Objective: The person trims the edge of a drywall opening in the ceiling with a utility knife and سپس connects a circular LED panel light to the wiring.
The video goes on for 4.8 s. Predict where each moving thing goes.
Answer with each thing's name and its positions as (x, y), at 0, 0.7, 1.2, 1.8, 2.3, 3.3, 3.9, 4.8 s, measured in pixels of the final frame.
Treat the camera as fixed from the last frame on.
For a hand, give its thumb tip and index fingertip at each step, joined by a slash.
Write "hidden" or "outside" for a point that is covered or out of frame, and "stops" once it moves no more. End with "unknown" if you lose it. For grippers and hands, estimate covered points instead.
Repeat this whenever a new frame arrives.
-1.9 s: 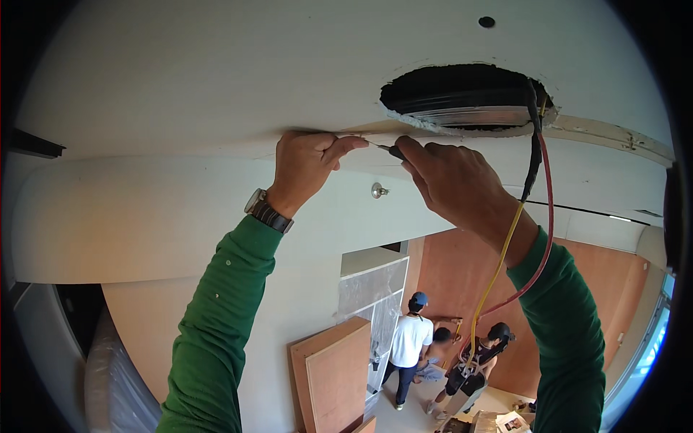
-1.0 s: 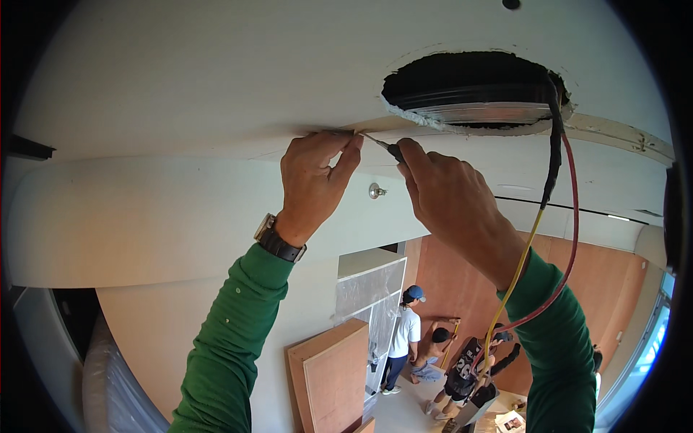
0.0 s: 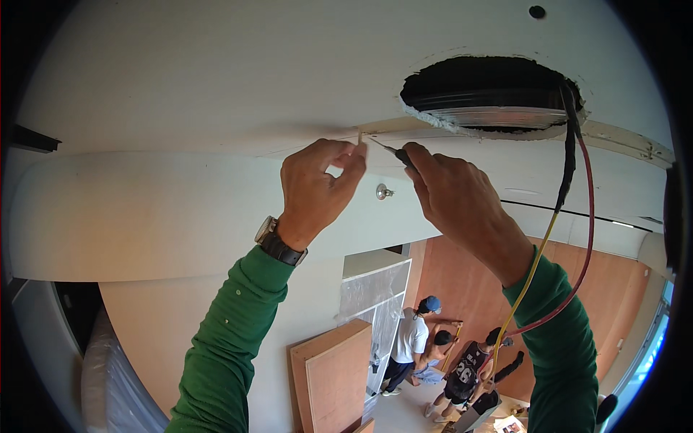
black utility knife: (403, 157) (402, 155) (406, 148) (394, 160) (394, 153) (391, 155) (401, 157) (387, 153)
left hand: (356, 149)/(350, 151) (363, 165)/(337, 184) (361, 139)/(343, 152) (346, 148)/(346, 145) (351, 144)/(350, 141) (347, 147)/(348, 143) (357, 140)/(356, 150) (348, 163)/(329, 182)
right hand: (416, 173)/(420, 160) (424, 179)/(421, 148) (413, 167)/(419, 154) (411, 178)/(414, 167) (409, 170)/(413, 157) (395, 170)/(400, 161) (410, 174)/(415, 163) (413, 172)/(406, 146)

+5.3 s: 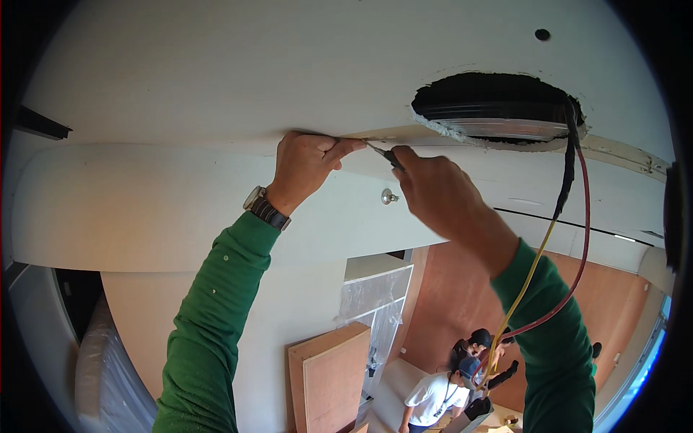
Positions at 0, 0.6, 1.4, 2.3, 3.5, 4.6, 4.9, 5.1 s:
black utility knife: (392, 158) (386, 162) (385, 160) (374, 161) (371, 158) (378, 156) (384, 158) (387, 156)
left hand: (362, 145)/(344, 160) (343, 151)/(345, 150) (351, 173)/(333, 189) (342, 153)/(330, 157) (345, 154)/(341, 156) (342, 152)/(339, 146) stops
right hand: (405, 172)/(410, 163) (405, 179)/(406, 167) (408, 182)/(404, 159) (389, 179)/(393, 171) (387, 175)/(391, 162) (396, 173)/(393, 152) (397, 174)/(399, 159) (390, 170)/(394, 157)

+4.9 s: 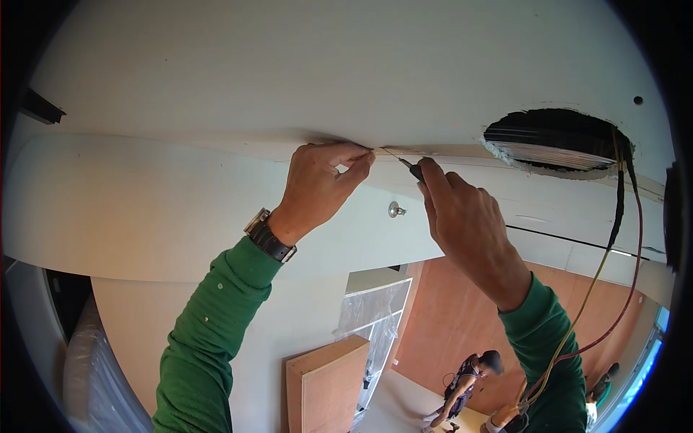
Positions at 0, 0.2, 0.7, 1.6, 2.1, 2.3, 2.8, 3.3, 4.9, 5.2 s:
black utility knife: (417, 172) (421, 170) (400, 168) (417, 177) (420, 176) (415, 177) (391, 171) (381, 165) (511, 427) (504, 404)
small drywall paper scrap: hidden hidden (372, 153) (374, 153) (371, 156) (376, 186) hidden hidden hidden hidden
left hand: (369, 162)/(366, 156) (374, 164)/(372, 157) (370, 167)/(370, 157) (366, 154)/(367, 164) (374, 159)/(379, 172) (388, 205)/(394, 217) (378, 187)/(362, 207) (350, 152)/(346, 160) unknown
right hand: (429, 189)/(433, 174) (423, 185)/(428, 171) (425, 188)/(419, 164) (428, 194)/(437, 186) (429, 194)/(438, 185) (428, 194)/(435, 184) (412, 191)/(410, 174) (401, 186)/(402, 166) (508, 429)/(512, 422) outside

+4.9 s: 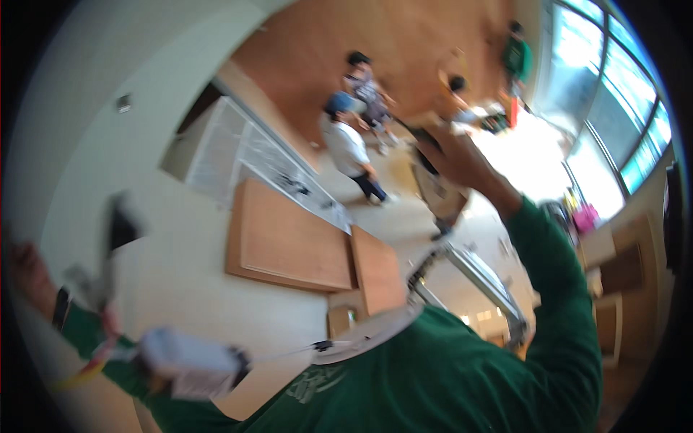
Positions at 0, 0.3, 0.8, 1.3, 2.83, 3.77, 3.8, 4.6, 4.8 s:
black utility knife: (424, 137) (364, 130) (187, 134) (51, 175) (23, 205) (27, 188) (28, 189) (24, 200) (27, 208)
long drywall paper strip: hidden (29, 236) (150, 249) (212, 390) hidden hidden hidden hidden hidden
right hand: (422, 143)/(420, 131) (426, 195)/(424, 180) (386, 191)/(380, 181) (63, 173)/(52, 164) (29, 195)/(26, 186) (36, 183)/(33, 173) (37, 183)/(34, 173) (33, 190)/(27, 185) (35, 194)/(29, 186)

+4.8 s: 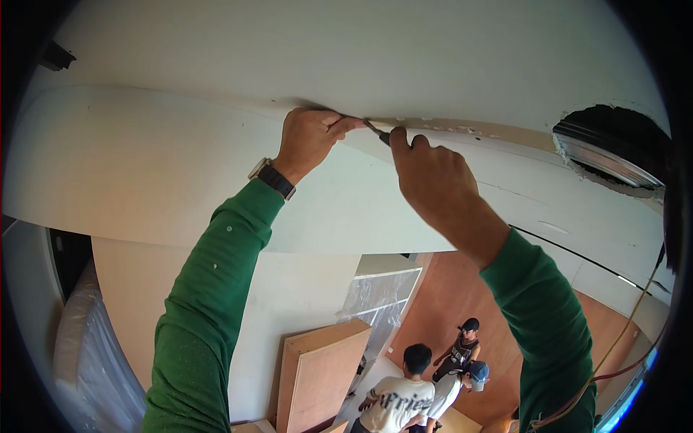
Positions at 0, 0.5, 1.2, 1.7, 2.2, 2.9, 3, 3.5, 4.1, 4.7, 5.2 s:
black utility knife: (386, 139) (388, 147) (378, 133) (394, 141) (397, 145) (376, 139) (379, 137) (367, 136) (360, 161) (343, 134) (342, 133)
small drywall paper scrap: hidden hidden hidden (363, 124) (388, 206) hidden hidden hidden hidden hidden hidden
left hand: (355, 124)/(351, 123) (327, 125)/(314, 124) (353, 122)/(339, 127) (356, 121)/(361, 128) (380, 204)/(379, 211) (345, 123)/(339, 126) (346, 123)/(340, 123) (342, 121)/(340, 122) (320, 164)/(316, 163) (320, 124)/(315, 123) (318, 125)/(315, 124)
right hand: (406, 159)/(410, 145) (407, 168)/(409, 157) (403, 154)/(402, 135) (416, 161)/(416, 148) (413, 167)/(418, 156) (396, 158)/(394, 139) (394, 156)/(393, 138) (391, 151)/(390, 140) (369, 177)/(377, 171) (362, 153)/(364, 139) (360, 149)/(363, 135)

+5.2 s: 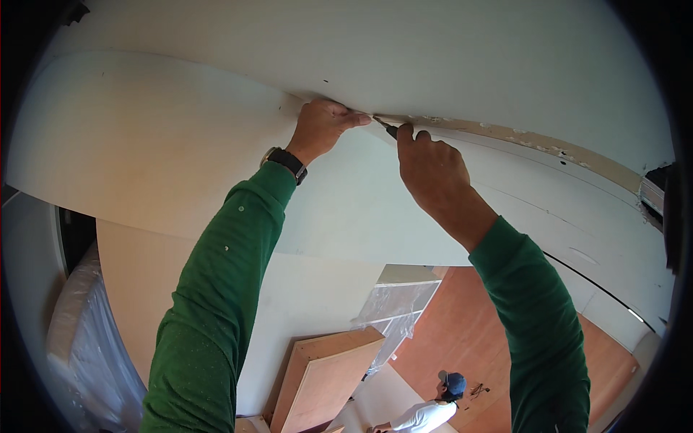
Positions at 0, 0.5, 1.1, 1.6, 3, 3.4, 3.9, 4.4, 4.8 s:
black utility knife: (392, 131) (391, 129) (387, 124) (384, 126) (397, 141) (384, 131) (384, 130) (379, 126) (399, 146)
small drywall paper scrap: hidden hidden hidden (368, 116) (377, 197) hidden hidden hidden hidden
left hand: (363, 120)/(359, 118) (365, 121)/(356, 121) (367, 116)/(358, 119) (362, 117)/(362, 122) (368, 189)/(364, 198) (358, 123)/(344, 130) (363, 116)/(353, 120) (356, 115)/(351, 117) (357, 115)/(356, 121)
right hand: (411, 152)/(415, 137) (414, 149)/(417, 132) (401, 145)/(407, 139) (402, 145)/(405, 142) (416, 161)/(418, 153) (404, 153)/(406, 139) (398, 150)/(403, 140) (394, 140)/(397, 135) (414, 166)/(419, 160)

